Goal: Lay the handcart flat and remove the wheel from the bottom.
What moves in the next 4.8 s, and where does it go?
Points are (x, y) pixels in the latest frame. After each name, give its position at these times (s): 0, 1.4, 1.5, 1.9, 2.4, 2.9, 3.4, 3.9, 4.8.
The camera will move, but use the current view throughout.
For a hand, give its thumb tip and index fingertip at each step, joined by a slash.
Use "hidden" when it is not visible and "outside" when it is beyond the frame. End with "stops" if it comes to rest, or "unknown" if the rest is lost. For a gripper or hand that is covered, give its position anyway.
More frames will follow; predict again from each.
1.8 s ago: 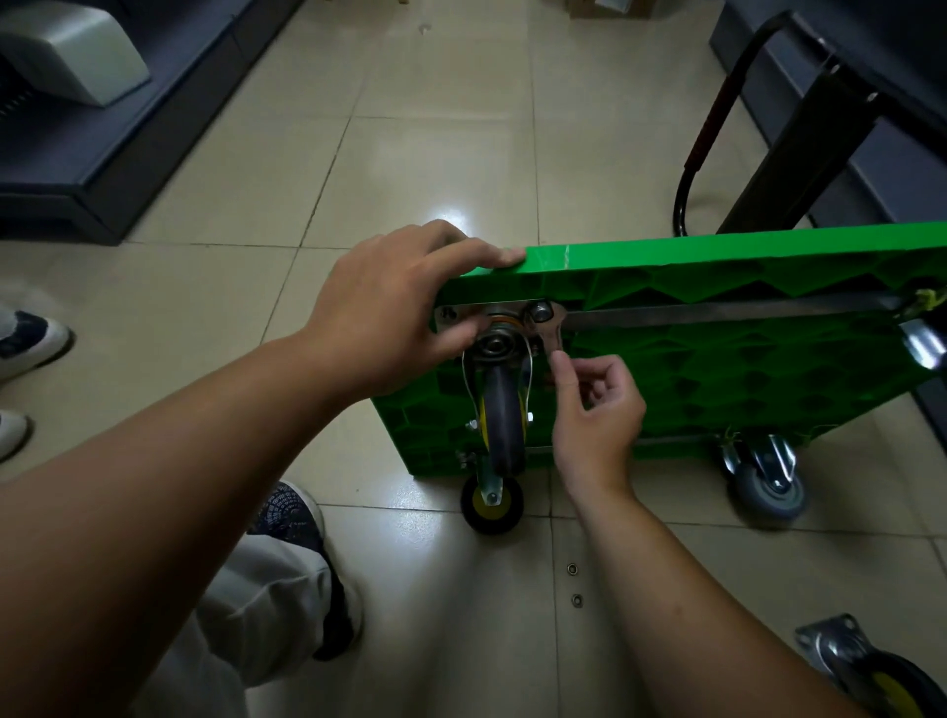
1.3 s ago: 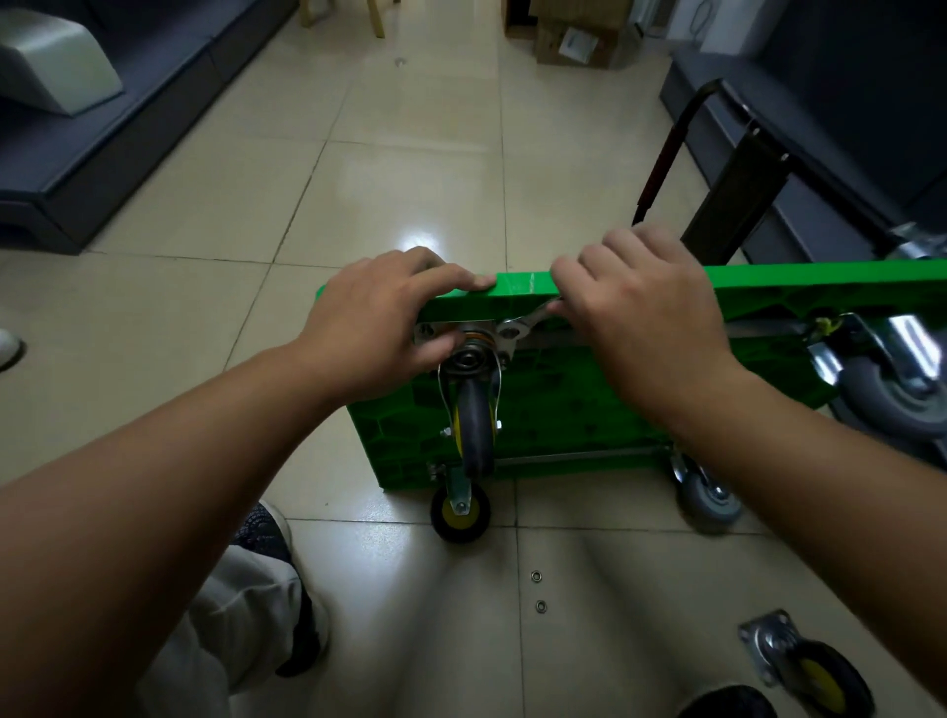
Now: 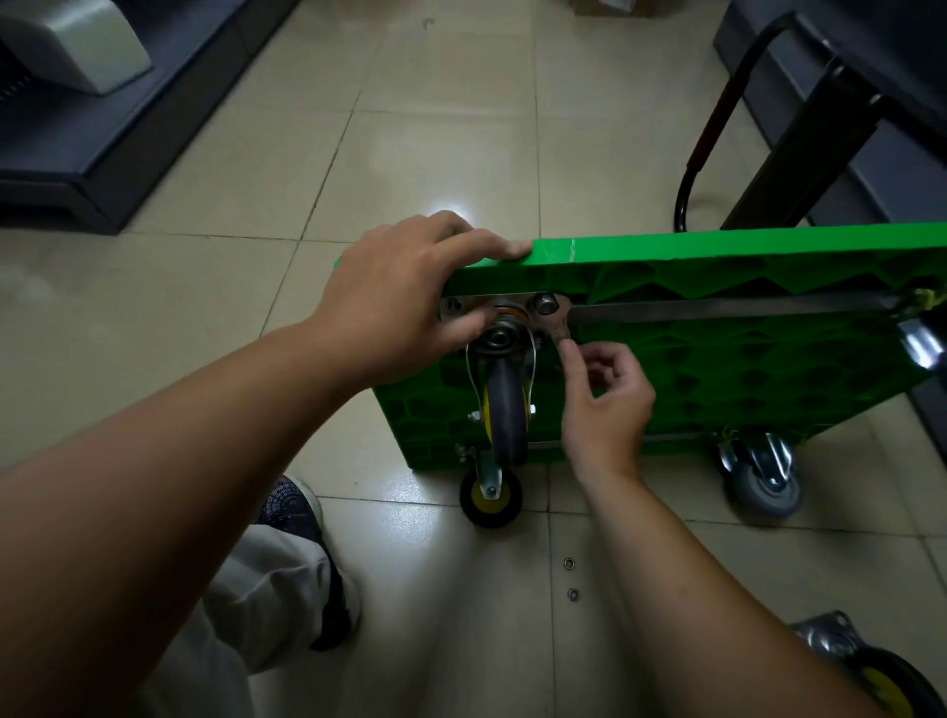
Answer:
silver open-end wrench: (564, 340) (558, 350) (555, 347) (595, 315) (598, 277) (572, 348) (580, 336) (579, 285) (556, 352)
right hand: (567, 344)/(574, 356) (562, 360)/(558, 366) (558, 355)/(553, 365) (607, 317)/(627, 317) (612, 271)/(654, 243) (577, 361)/(577, 370) (585, 339)/(595, 352) (603, 258)/(635, 234) (560, 363)/(558, 375)

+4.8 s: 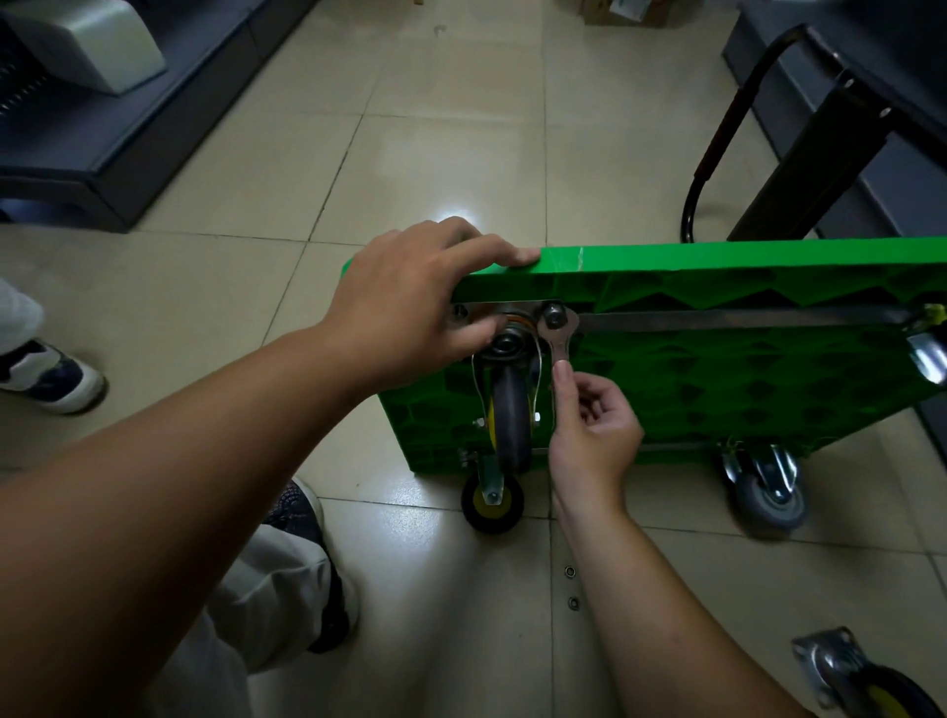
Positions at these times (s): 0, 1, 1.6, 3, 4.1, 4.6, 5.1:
silver open-end wrench: (561, 358) (629, 311) (562, 355) (638, 342) (587, 291) (679, 315) (567, 359)
right hand: (565, 370)/(562, 381) (636, 312)/(666, 316) (564, 367)/(564, 378) (632, 350)/(626, 359) (600, 280)/(637, 243) (676, 322)/(673, 335) (572, 370)/(572, 381)

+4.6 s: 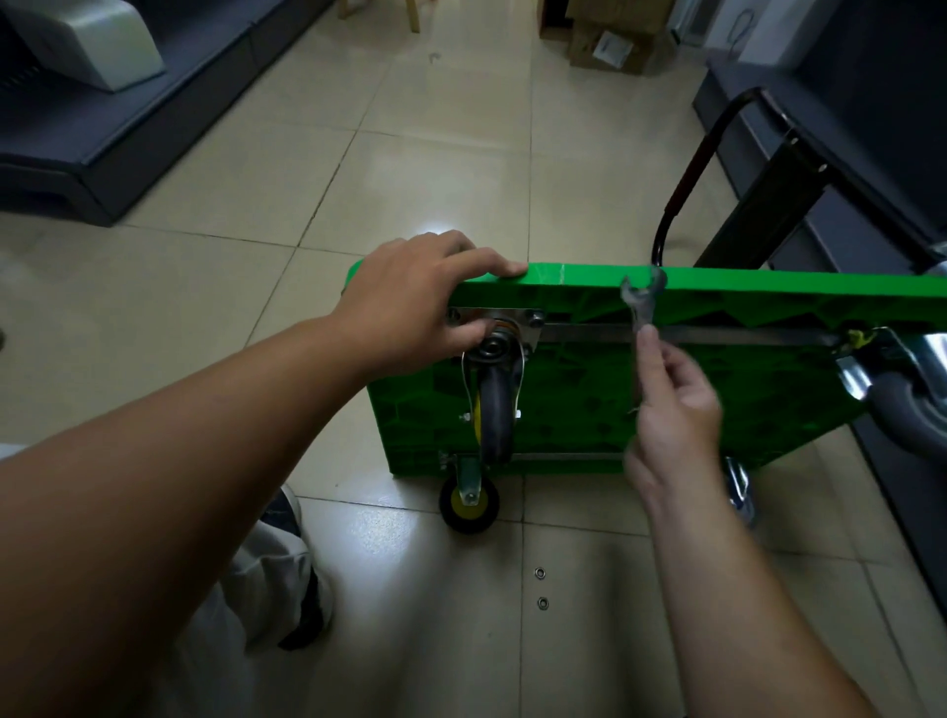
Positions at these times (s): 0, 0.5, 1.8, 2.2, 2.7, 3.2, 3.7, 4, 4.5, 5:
silver open-end wrench: (644, 326) (546, 364) (573, 303) (625, 328) (549, 349) (552, 360) (580, 314) (579, 299) (562, 360) (554, 349)
left hand: (490, 322)/(515, 260) (491, 319)/(514, 259) (493, 333)/(521, 255) (468, 363)/(501, 265) (472, 339)/(499, 270) (469, 325)/(500, 260) (478, 325)/(501, 261) (476, 327)/(502, 260) (481, 324)/(499, 263) (484, 325)/(500, 264)
right hand: (641, 332)/(639, 344) (550, 373)/(550, 384) (584, 303)/(612, 273) (631, 320)/(647, 338) (557, 352)/(563, 369) (558, 367)/(557, 381) (583, 313)/(615, 310) (578, 298)/(615, 279) (558, 365)/(554, 378) (560, 355)/(565, 366)

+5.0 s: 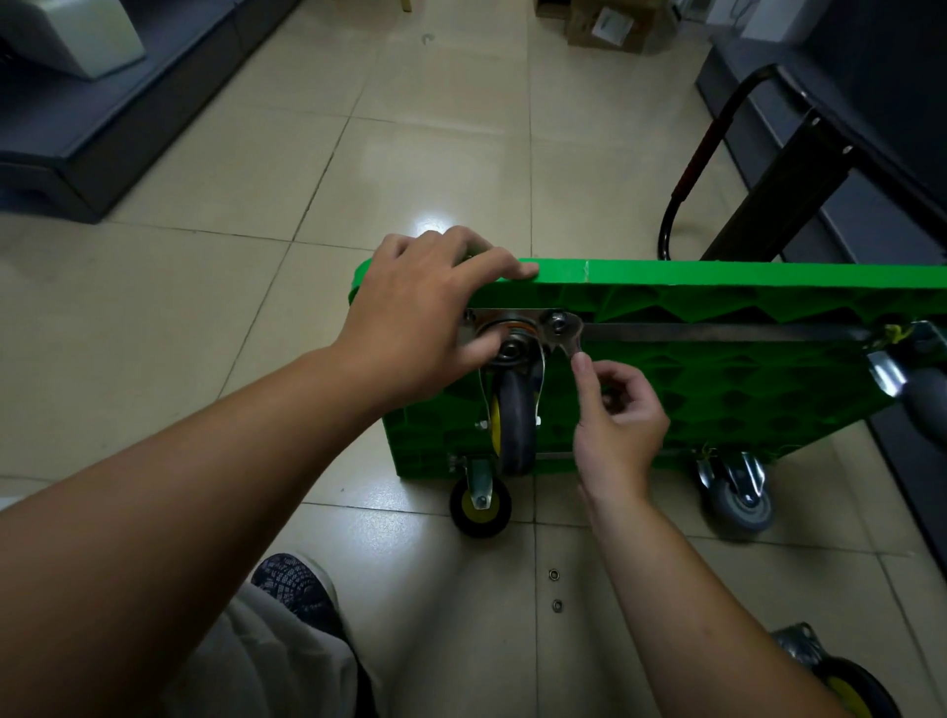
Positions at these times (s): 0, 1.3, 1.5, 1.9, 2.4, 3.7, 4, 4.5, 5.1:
silver open-end wrench: (576, 352) (563, 359) (564, 353) (602, 316) (627, 369) (618, 308) (647, 357) (563, 358) (608, 314)
right hand: (582, 358)/(587, 370) (563, 364)/(557, 375) (568, 360)/(565, 373) (603, 313)/(642, 306) (623, 372)/(609, 382) (607, 303)/(654, 289) (644, 350)/(624, 371) (565, 366)/(561, 381) (594, 304)/(637, 295)

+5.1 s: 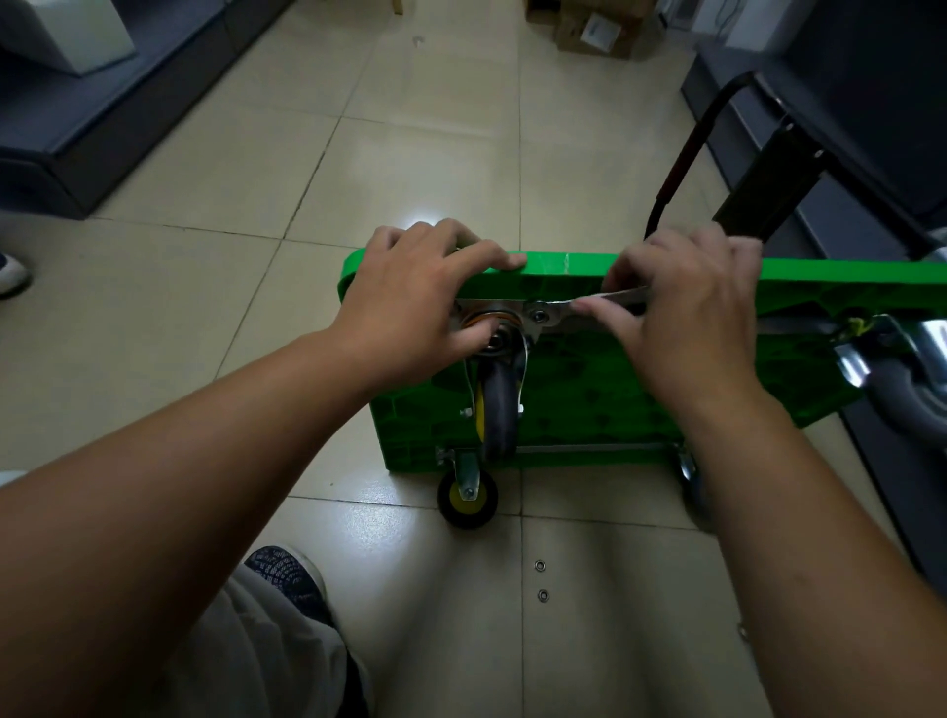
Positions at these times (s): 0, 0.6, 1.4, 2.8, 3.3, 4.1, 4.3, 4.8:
silver open-end wrench: (586, 303) (557, 373) (579, 316) (811, 619) (641, 592) (594, 561) stops
small steel hex nut: (540, 314) (538, 313) (539, 313) (589, 480) (589, 480) (589, 480) (589, 480) (586, 500)
right hand: (573, 294)/(613, 285) (551, 368)/(544, 381) (576, 309)/(613, 307) (746, 541)/(733, 587) (624, 601)/(625, 599) (603, 569)/(603, 577) (585, 490)/(600, 489) (600, 508)/(586, 495)

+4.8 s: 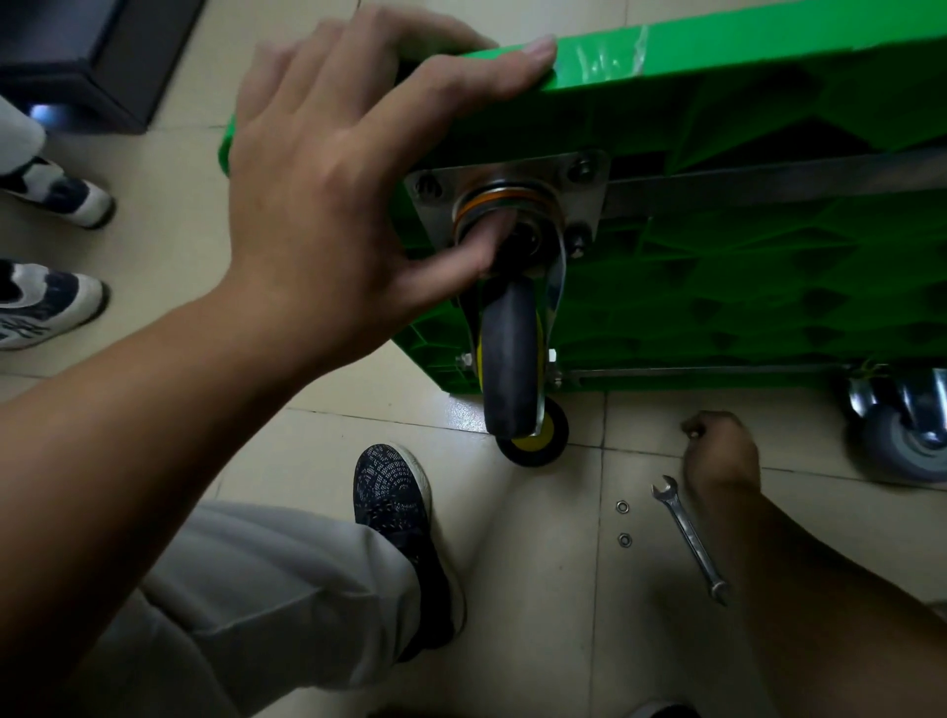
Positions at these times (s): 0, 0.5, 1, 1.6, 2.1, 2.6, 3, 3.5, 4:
silver open-end wrench: (692, 540) (692, 540) (692, 540) (692, 540) (690, 539) (758, 455) (835, 456) (628, 320) (604, 323)
small steel hex nut: (692, 432) (698, 472) (639, 538) (640, 522) stops
left hand: (496, 187)/(510, 52) (500, 200)/(518, 40) (497, 200)/(520, 41) (501, 194)/(517, 44) (499, 195)/(511, 44) (490, 230)/(529, 51) (485, 229)/(558, 19) (469, 223)/(542, 56) (477, 215)/(541, 41)
right hand: (712, 446)/(693, 428) (694, 485)/(695, 466) (629, 549)/(635, 537) (637, 533)/(636, 522) (685, 539)/(696, 530) (749, 424)/(744, 437) (764, 357)/(728, 375) (642, 319)/(617, 331) (614, 323)/(594, 341)

